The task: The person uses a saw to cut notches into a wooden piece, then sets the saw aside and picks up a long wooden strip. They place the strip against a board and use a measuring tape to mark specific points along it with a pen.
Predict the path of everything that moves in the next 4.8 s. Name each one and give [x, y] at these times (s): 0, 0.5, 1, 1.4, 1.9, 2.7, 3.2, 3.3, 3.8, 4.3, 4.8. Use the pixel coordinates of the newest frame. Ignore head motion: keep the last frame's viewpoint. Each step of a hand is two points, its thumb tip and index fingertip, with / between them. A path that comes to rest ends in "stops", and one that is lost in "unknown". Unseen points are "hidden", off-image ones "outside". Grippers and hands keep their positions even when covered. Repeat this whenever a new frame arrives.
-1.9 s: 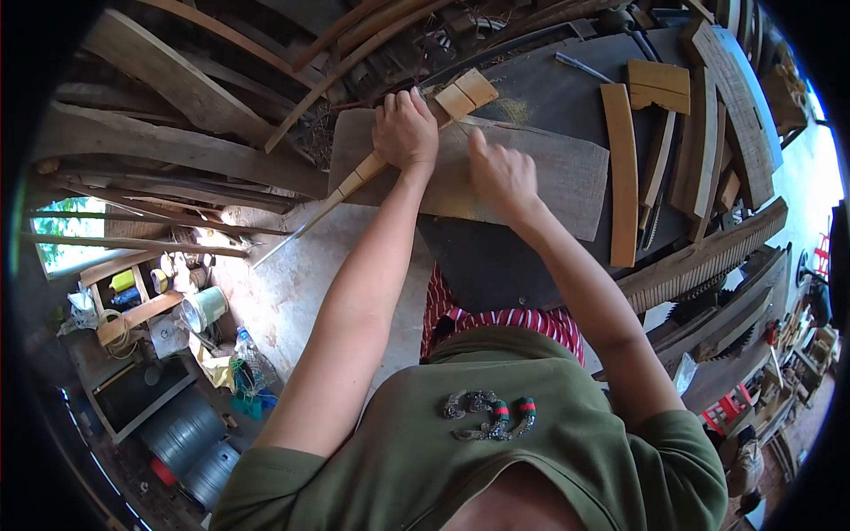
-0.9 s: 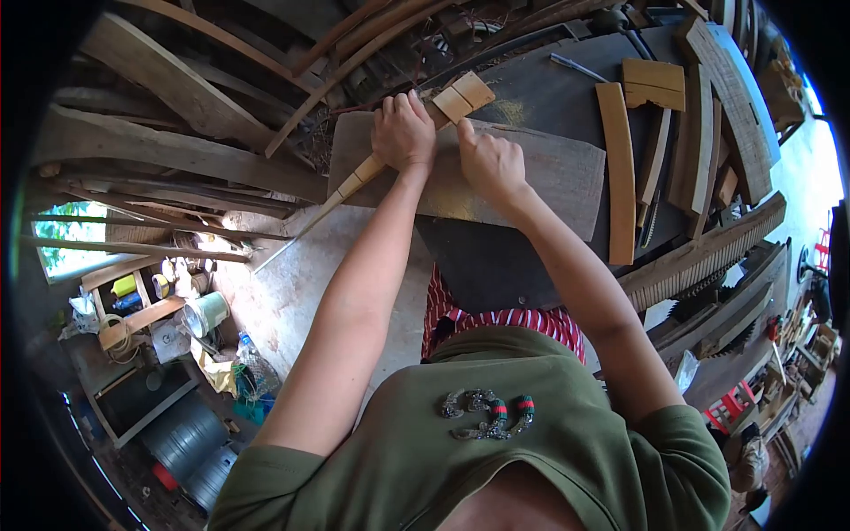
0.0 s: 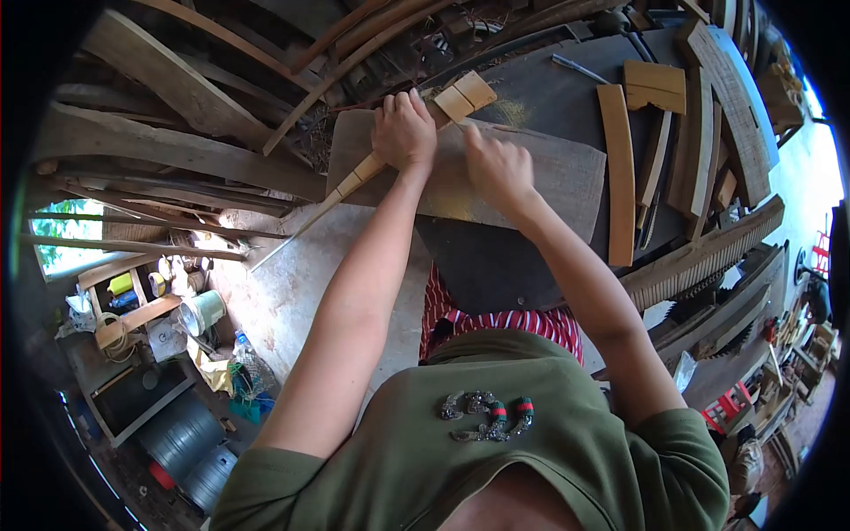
small hand saw: [457, 123] [471, 140] [473, 145] [474, 144] [469, 141] [472, 139] [467, 135] [455, 115] [453, 114] [461, 121] [473, 137]
right hand: [475, 148]/[475, 140] [492, 170]/[491, 162] [500, 183]/[501, 174] [499, 178]/[500, 170] [495, 178]/[494, 167] [496, 174]/[496, 164] [492, 170]/[493, 163] [474, 145]/[475, 137] [477, 143]/[476, 132] [489, 157]/[488, 145] [495, 165]/[494, 157]

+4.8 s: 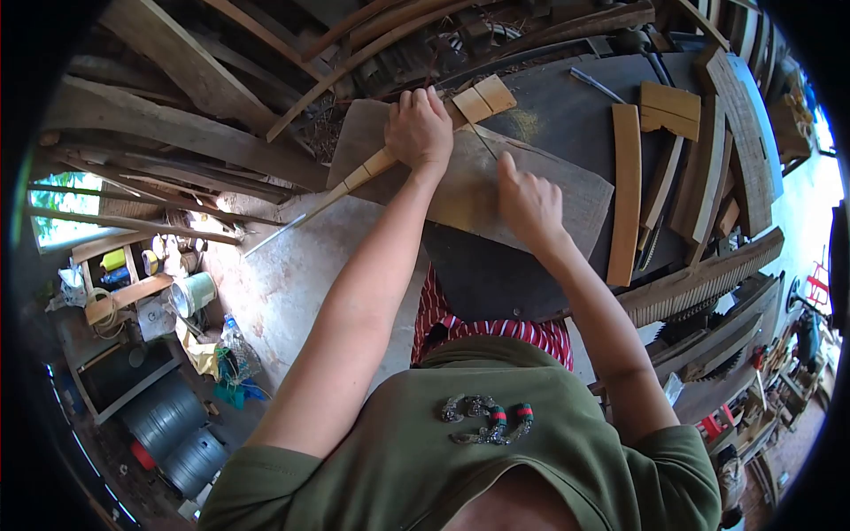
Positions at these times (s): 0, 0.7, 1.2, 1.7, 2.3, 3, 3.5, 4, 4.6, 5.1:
small hand saw: [485, 145] [471, 121] [474, 126] [472, 140] [463, 127] [487, 159] [480, 154] [474, 141] [464, 129] [472, 138]
right hand: [505, 175]/[504, 168] [489, 151]/[491, 141] [492, 157]/[494, 149] [489, 171]/[491, 168] [483, 159]/[483, 152] [507, 193]/[506, 185] [503, 190]/[502, 177] [493, 176]/[492, 163] [484, 159]/[484, 149] [492, 170]/[493, 163]

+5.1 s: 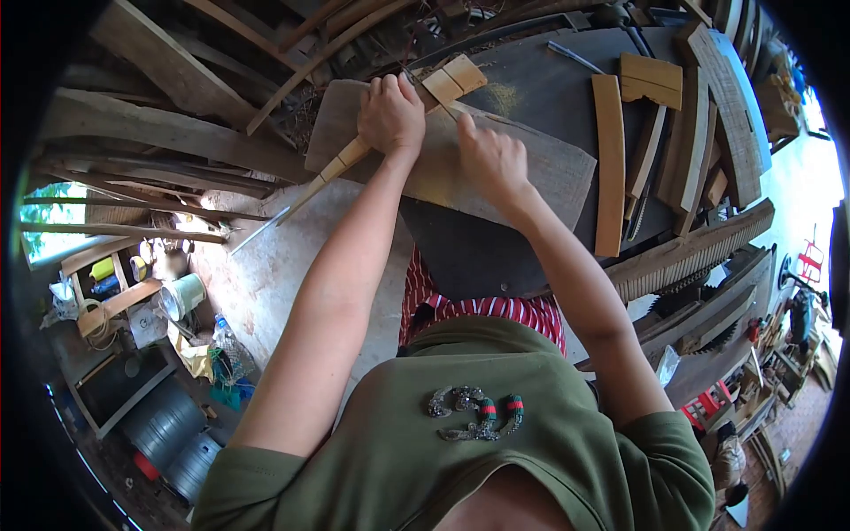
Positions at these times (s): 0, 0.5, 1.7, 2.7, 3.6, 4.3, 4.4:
small hand saw: [449, 112] [458, 122] [441, 102] [474, 135] [459, 122] [440, 99] [447, 105]
right hand: [471, 142]/[471, 136] [480, 154]/[480, 145] [462, 133]/[464, 123] [497, 164]/[498, 159] [482, 156]/[482, 148] [460, 128]/[463, 118] [466, 134]/[468, 123]

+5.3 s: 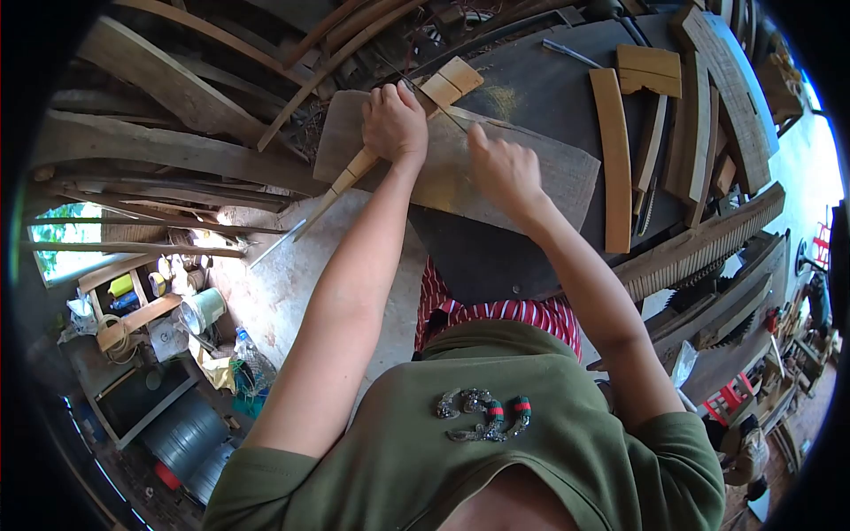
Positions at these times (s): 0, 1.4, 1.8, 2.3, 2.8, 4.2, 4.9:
small hand saw: [456, 121] [470, 135] [472, 137] [470, 135] [455, 120] [447, 107] [483, 43]
right hand: [481, 150]/[480, 142] [495, 166]/[496, 160] [498, 168]/[500, 163] [494, 170]/[497, 160] [478, 148]/[479, 140] [470, 131]/[472, 123] [510, 101]/[518, 94]

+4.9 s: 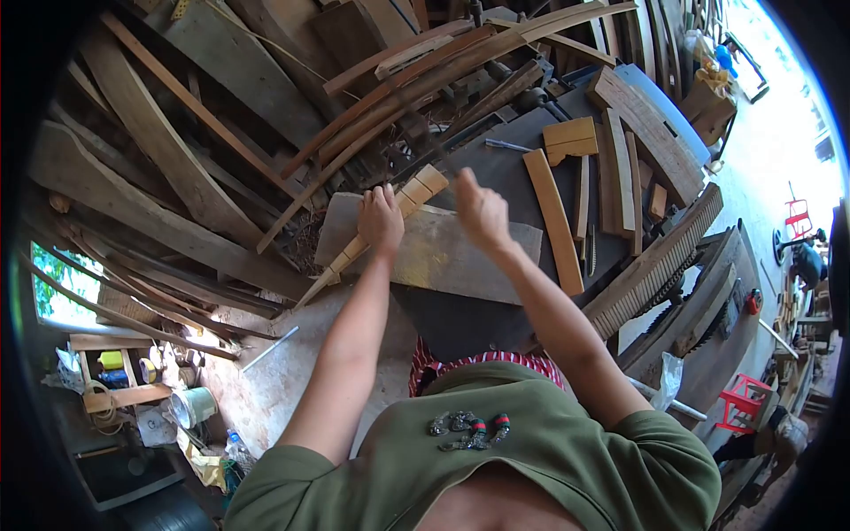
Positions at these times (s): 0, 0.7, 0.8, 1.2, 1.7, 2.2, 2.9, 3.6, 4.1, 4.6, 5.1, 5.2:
small hand saw: [440, 150] [572, 174] stops
tapered notched wooden piece: [373, 235] [420, 256] [416, 260] [426, 260] [435, 268] [547, 150] [622, 137] stops
blue and white pen: [507, 146] [507, 146] [507, 146] [507, 146] [507, 146] [507, 146] [501, 144] [464, 233] [464, 233] [461, 218] stops
left hand: [386, 187]/[381, 197] [430, 266]/[429, 238] [433, 276]/[438, 248] [449, 275]/[439, 243] [417, 292]/[409, 274] [420, 279]/[415, 259] [430, 309]/[428, 296] [424, 333]/[422, 323] [384, 349]/[382, 340] [301, 388]/[300, 382] [305, 378]/[308, 378] [301, 360]/[304, 364]
right hand: [461, 189]/[466, 183] [505, 232]/[512, 203] [505, 243]/[505, 222] [518, 257]/[523, 225] [525, 272]/[529, 234] [597, 220]/[621, 205] [509, 153]/[504, 142] [456, 242]/[459, 227] [461, 239]/[465, 228] [454, 227]/[461, 220] stops

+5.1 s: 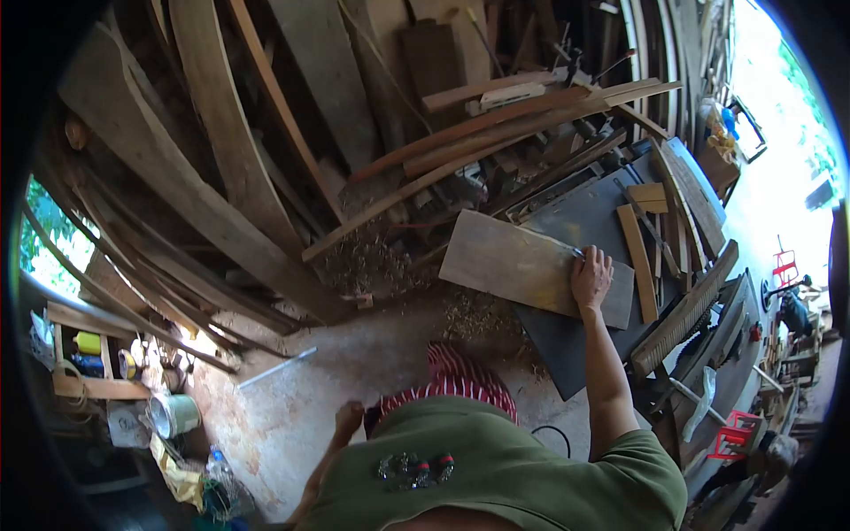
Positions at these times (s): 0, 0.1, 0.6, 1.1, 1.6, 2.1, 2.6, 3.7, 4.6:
long reddish curved wooden strip: [471, 127] [471, 127] [471, 127] [471, 127] [500, 126] [492, 111] [458, 85] [471, 73] [471, 73]
long light-brown wooden strip: [505, 133] [505, 133] [505, 133] [505, 133] [505, 133] [505, 133] [505, 133] [505, 133] [463, 94]
left hand: [361, 405]/[361, 405] [362, 385]/[362, 390] [391, 281]/[391, 274] [397, 167]/[395, 145] [399, 165]/[400, 151] [401, 156]/[388, 158] [388, 131]/[373, 138] [433, 173]/[433, 145] [385, 131]/[392, 148]

